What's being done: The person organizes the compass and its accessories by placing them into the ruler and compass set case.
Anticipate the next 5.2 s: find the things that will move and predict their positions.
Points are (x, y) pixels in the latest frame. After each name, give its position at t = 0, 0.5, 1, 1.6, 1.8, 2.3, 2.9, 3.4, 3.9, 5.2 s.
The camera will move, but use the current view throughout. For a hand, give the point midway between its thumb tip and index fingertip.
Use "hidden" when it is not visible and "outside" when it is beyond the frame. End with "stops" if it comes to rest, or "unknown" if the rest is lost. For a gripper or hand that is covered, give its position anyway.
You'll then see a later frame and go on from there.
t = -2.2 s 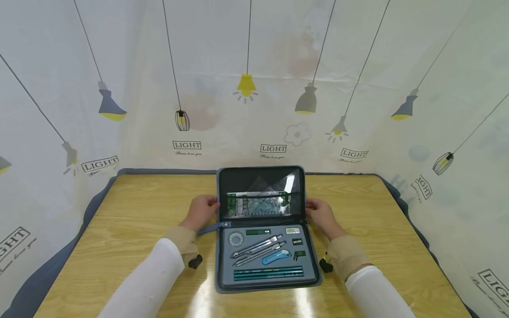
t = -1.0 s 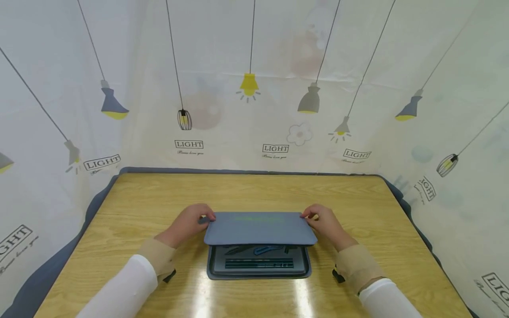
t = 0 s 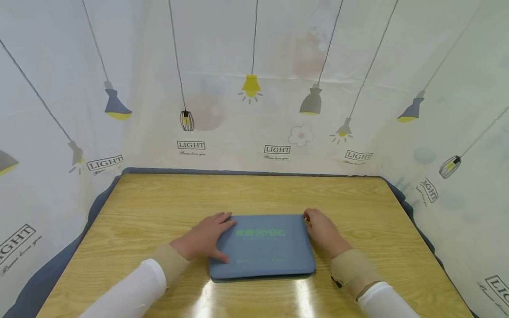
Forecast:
blue zippered compass set case: (262, 246) (262, 245) (261, 237) (259, 229) (259, 228) (259, 226) (259, 226) (262, 227) (267, 231) (268, 226)
left hand: (235, 236) (246, 248) (247, 241) unknown
right hand: (303, 217) (301, 214) (301, 208) (303, 215) (307, 222) (312, 244) (313, 235) (309, 209) (298, 198) (302, 254)

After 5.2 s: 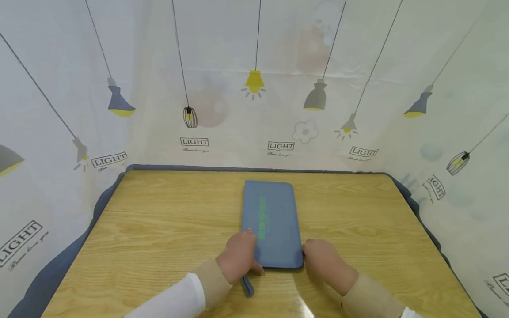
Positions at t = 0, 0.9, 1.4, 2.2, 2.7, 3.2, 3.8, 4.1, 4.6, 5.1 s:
blue zippered compass set case: (271, 223) (269, 226) (269, 225) (267, 225) (266, 217) (261, 210) (260, 217) (258, 217) (260, 220) (261, 227)
left hand: (257, 252) (257, 244) (244, 201) (233, 210) (232, 213) (231, 219) (231, 232) (241, 248) (220, 211) (227, 227)
right hand: (306, 251) (311, 235) (311, 236) (312, 228) (313, 227) (307, 235) (312, 224) (309, 212) (291, 234) (284, 232)

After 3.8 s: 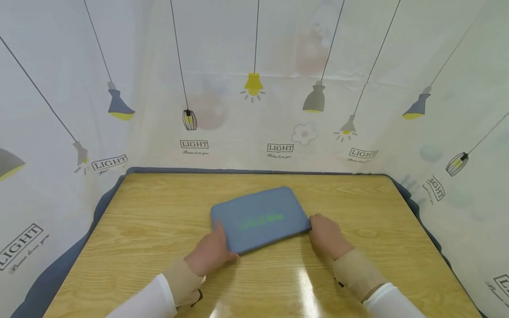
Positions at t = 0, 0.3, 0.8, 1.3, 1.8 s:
blue zippered compass set case: (260, 219) (258, 219) (259, 222) (260, 228) (269, 228)
left hand: (230, 234) (241, 250) (220, 213) (227, 229) (244, 243)
right hand: (312, 226) (308, 214) (290, 235) (284, 234) (292, 218)

